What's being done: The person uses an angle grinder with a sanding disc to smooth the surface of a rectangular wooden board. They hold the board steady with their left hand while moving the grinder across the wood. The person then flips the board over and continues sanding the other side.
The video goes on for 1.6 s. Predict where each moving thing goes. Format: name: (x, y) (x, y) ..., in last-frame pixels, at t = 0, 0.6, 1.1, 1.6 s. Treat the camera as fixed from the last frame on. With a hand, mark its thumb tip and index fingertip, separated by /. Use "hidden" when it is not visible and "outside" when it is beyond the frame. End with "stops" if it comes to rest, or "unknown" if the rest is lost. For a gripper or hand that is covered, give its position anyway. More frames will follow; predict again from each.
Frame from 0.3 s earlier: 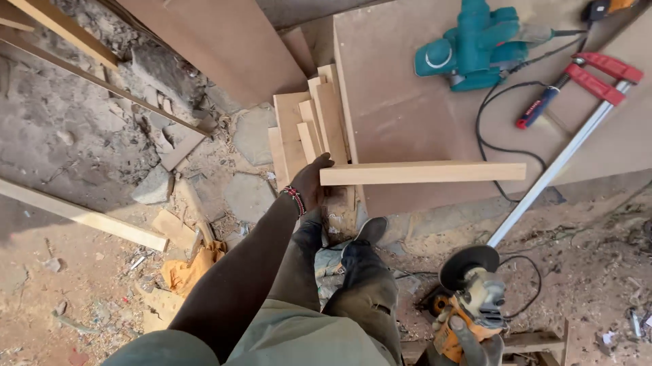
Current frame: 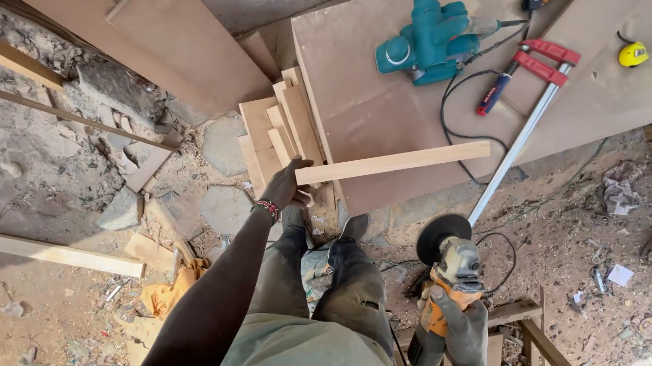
long light wooden board: (393, 163) (390, 177) (381, 176) (396, 174)
orange angle grinder with black sanding disc: (452, 284) (495, 246) (462, 225) (315, 241)
left hand: (302, 158)/(317, 169) (325, 197)/(326, 176) (325, 197)/(332, 171) (326, 198)/(331, 171)
right hand: (440, 295)/(434, 288) (479, 233)/(475, 232) (440, 205)/(445, 214) (291, 258)/(321, 240)

